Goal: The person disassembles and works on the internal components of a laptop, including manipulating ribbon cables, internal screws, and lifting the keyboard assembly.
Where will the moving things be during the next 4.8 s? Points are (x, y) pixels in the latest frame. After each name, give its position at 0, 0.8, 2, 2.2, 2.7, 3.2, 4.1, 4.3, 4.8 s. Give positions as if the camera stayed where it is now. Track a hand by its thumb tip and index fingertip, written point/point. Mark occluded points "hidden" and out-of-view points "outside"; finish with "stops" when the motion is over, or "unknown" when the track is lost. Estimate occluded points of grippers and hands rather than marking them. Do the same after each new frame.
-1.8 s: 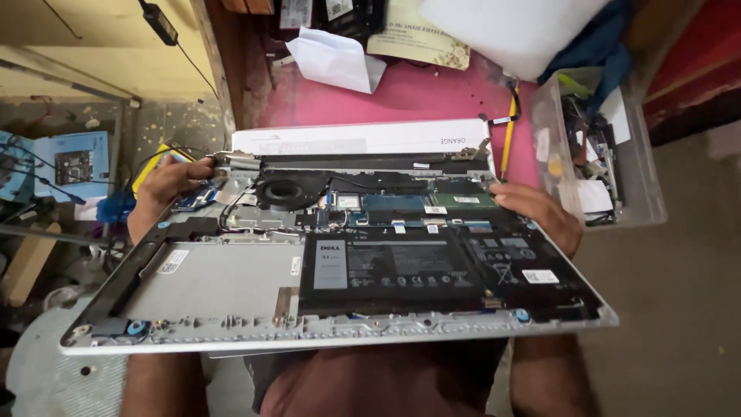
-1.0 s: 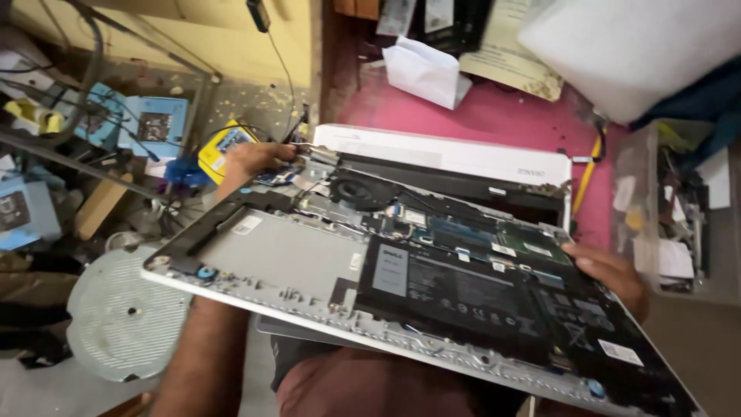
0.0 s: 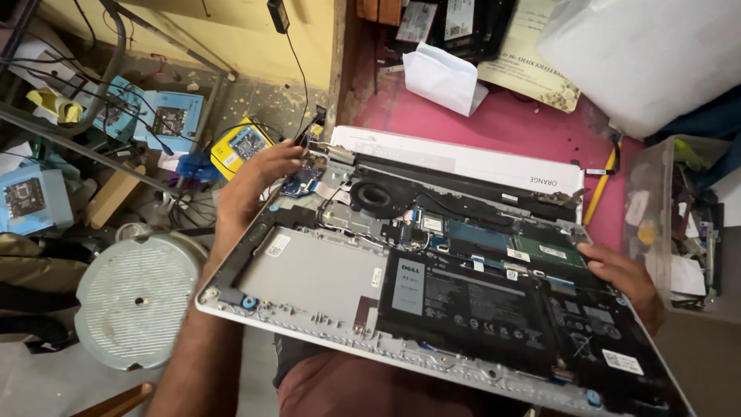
open Dell laptop with exposed internals: (426, 266) (435, 270) (435, 273) (433, 274) (442, 272) (432, 270) (412, 275) (409, 273) (397, 272)
small silver hinge cover: (340, 154) (346, 161) (363, 165) (364, 164) (373, 162) (360, 165) (366, 159) (368, 160) (383, 164)
metal laptop hinge bracket: (317, 147) (323, 155) (341, 159) (347, 157) (356, 155) (339, 160) (334, 164) (333, 165) (343, 168)
small black screwdriver: hidden hidden (603, 313) (609, 320) (611, 315) (633, 312) (392, 160) (381, 157) (391, 155)
left hand: (297, 204)/(295, 170) (273, 273)/(308, 248) (290, 309)/(300, 282) (286, 302)/(302, 290) (290, 299)/(306, 276) (288, 302)/(302, 283) (299, 301)/(317, 308) (299, 301)/(314, 304) (295, 298)/(306, 281)
right hand: (583, 305)/(600, 268) (583, 309)/(589, 261) (579, 287)/(585, 274) (577, 293)/(583, 277) (573, 296)/(585, 274) (595, 281)/(582, 260) (359, 168)/(370, 156) (365, 166)/(371, 154) (377, 179)/(371, 150)

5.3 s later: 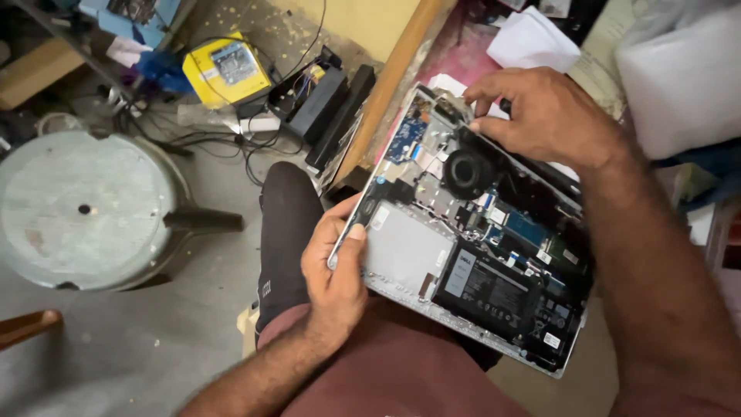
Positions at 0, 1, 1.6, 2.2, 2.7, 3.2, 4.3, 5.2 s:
open Dell laptop with exposed internals: (472, 229) (471, 238) (500, 240) (492, 239) (488, 238) (484, 238) (489, 238) (496, 240)
small silver hinge cover: (475, 110) (586, 139) (576, 151) stops
metal laptop hinge bracket: (452, 103) (432, 102) (469, 103) (454, 105) (451, 107) (448, 107) (449, 111) (457, 113)
small black screwdriver: (506, 107) hidden hidden (488, 107) (487, 111) (483, 112) (481, 107) (498, 134)
left hand: (356, 231)/(368, 233) (343, 232)/(353, 213) (364, 229)/(377, 222) (363, 240)/(376, 250) (356, 244)/(362, 256) (349, 246)/(354, 261) (357, 251)/(355, 272) (360, 273)/(369, 275)
right hand: (478, 127)/(470, 97) (588, 148)/(593, 139) (486, 113)/(494, 92) (473, 100)/(474, 96) (469, 103)/(471, 99) (466, 107)/(474, 100) (470, 109)/(471, 103) (484, 158)/(481, 139)

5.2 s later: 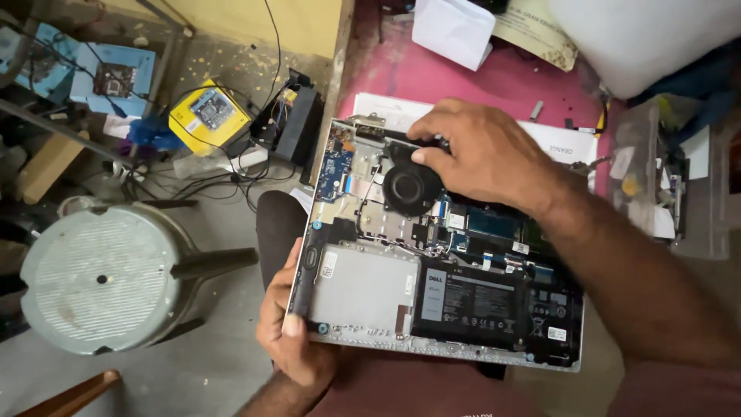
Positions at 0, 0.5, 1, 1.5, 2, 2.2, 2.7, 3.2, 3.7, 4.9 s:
metal laptop hinge bracket: (369, 123) (382, 124) (383, 126) (363, 138) (370, 136) (366, 135) (365, 145) (361, 148) (367, 138) (368, 145)
small black screwdriver: (430, 128) (444, 140) (450, 139) (396, 133) (408, 124) (404, 119) (405, 131) (402, 124) (399, 118) hidden
left hand: (294, 313)/(314, 308) (254, 309)/(309, 300) (277, 285)/(321, 288) (282, 288)/(308, 252) (290, 300)/(311, 289) (291, 299)/(312, 291) (293, 301)/(311, 302) (294, 303)/(312, 306) (296, 301)/(314, 308) (300, 303)/(315, 310)
right hand: (418, 158)/(415, 137) (420, 159)/(421, 148) (418, 156)/(412, 144) (382, 142)/(386, 141) (381, 142)/(395, 143) (379, 140)/(385, 140) (382, 149)/(384, 150) (375, 144)/(386, 149) (375, 129)/(385, 131) (382, 143)/(366, 134)

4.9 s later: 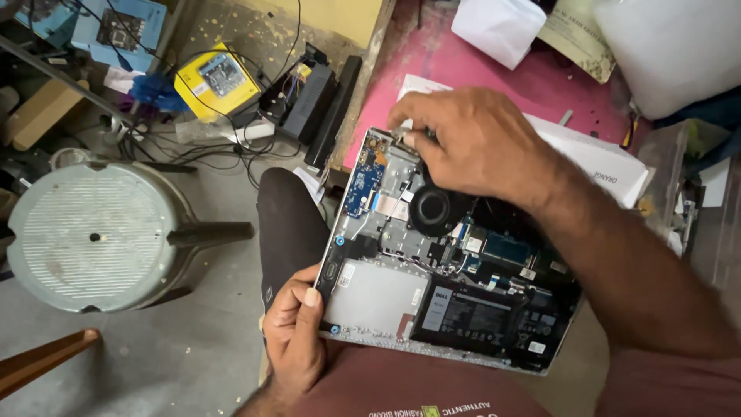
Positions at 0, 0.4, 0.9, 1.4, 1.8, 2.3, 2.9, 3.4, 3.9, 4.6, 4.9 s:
open Dell laptop with exposed internals: (459, 253) (457, 254) (457, 253) (458, 254) (458, 255) (456, 253) (456, 254) (459, 253) (461, 255) (455, 250) (443, 260)
metal laptop hinge bracket: (399, 136) (398, 142) (394, 141) (399, 139) (402, 145) (395, 140) (401, 136) (402, 132) (406, 135) (385, 143) (384, 138)
small black screwdriver: hidden hidden hidden (438, 132) (441, 133) (445, 133) (450, 133) hidden hidden hidden (663, 357)
left hand: (310, 295)/(325, 303) (311, 294)/(326, 307) (311, 297)/(323, 308) (311, 296)/(319, 309) (312, 296)/(322, 307) (312, 296)/(319, 310) (316, 297)/(318, 309) (346, 278)/(363, 278) (336, 273)/(358, 270) (324, 277)/(344, 266) (315, 278)/(330, 261)
right hand: (416, 136)/(398, 123) (411, 147)/(394, 129) (413, 145)/(410, 143) (418, 139)/(417, 140) (420, 151)/(418, 152) (405, 137)/(406, 131) (415, 138)/(412, 126) (414, 128)/(410, 123) (417, 132)/(416, 128) (638, 208)/(653, 180) (621, 340)/(611, 326)

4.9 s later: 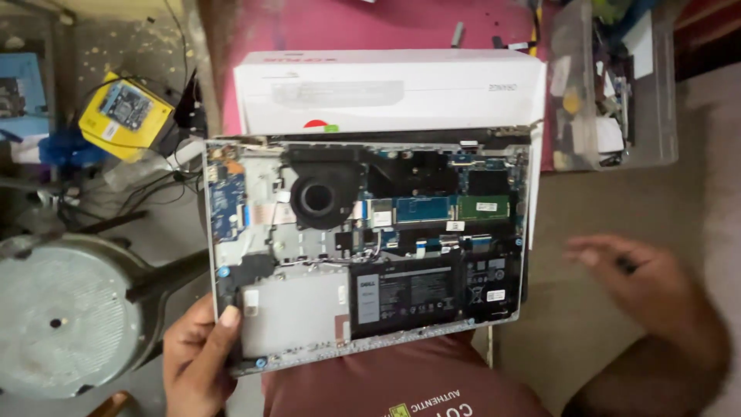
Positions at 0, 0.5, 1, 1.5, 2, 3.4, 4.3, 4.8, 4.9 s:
open Dell laptop with exposed internals: (370, 246) (365, 247) (399, 250) (414, 271) (416, 267) (385, 220) (394, 211) stops
metal laptop hinge bracket: (257, 144) (247, 160) (293, 170) (311, 202) (309, 194) (226, 159) (240, 147) (242, 141) (245, 139)
small black screwdriver: (625, 264) (576, 301) (563, 276) (582, 328) hidden (534, 320) (537, 342) (548, 313) (551, 314)
left hand: (232, 318)/(249, 291) (227, 326)/(245, 301) (238, 298)/(253, 294) (239, 314)/(255, 294) (220, 325)/(241, 294) (236, 342)/(251, 306) (253, 366)/(193, 308) (256, 355)/(193, 302) (259, 356)/(203, 302)
right hand: (581, 260)/(569, 248) (547, 290)/(539, 263) (537, 261)/(541, 241) (566, 304)/(559, 289) (555, 302)/(550, 305) (557, 272)/(539, 269) (541, 284)/(542, 256) (522, 280)/(538, 243) (524, 280)/(538, 240)

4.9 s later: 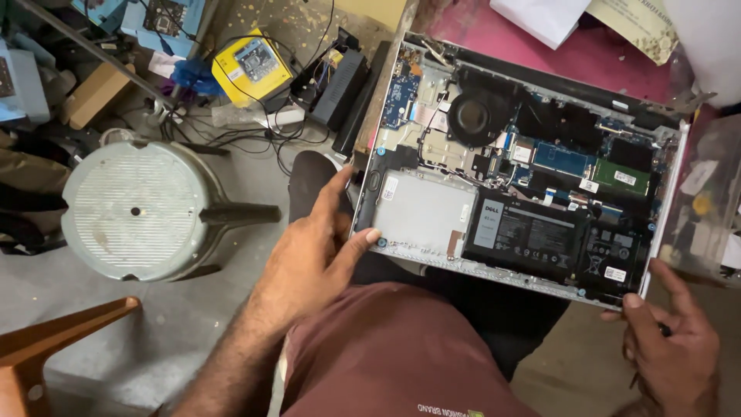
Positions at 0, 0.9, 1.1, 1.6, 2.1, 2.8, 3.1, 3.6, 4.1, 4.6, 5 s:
open Dell laptop with exposed internals: (519, 174) (536, 178) (530, 173) (541, 171) (541, 171) (541, 171) (541, 171) (541, 171) (541, 171) (541, 171) (525, 158)
metal laptop hinge bracket: (433, 49) (447, 52) (451, 43) (444, 8) outside outside outside (476, 21) (495, 4) stops
small black screwdriver: (651, 347) hidden hidden hidden hidden hidden hidden hidden hidden outside (692, 299)
left hand: (372, 236)/(342, 166) (435, 57)/(442, 43) (437, 31)/(440, 30) (442, 1)/(433, 14) outside outside (444, 2)/(448, 0) (458, 4)/outside outside (348, 153)/(345, 145) (360, 168)/(359, 138)
right hand: (628, 300)/(649, 267) (537, 292)/(539, 292) (540, 281)/(536, 289) (548, 271)/(542, 277) (550, 269)/(543, 274) (550, 269)/(539, 275) (551, 267)/(540, 273) (545, 269)/(537, 277) (555, 266)/(543, 272) outside/(738, 377) (652, 266)/(670, 253)

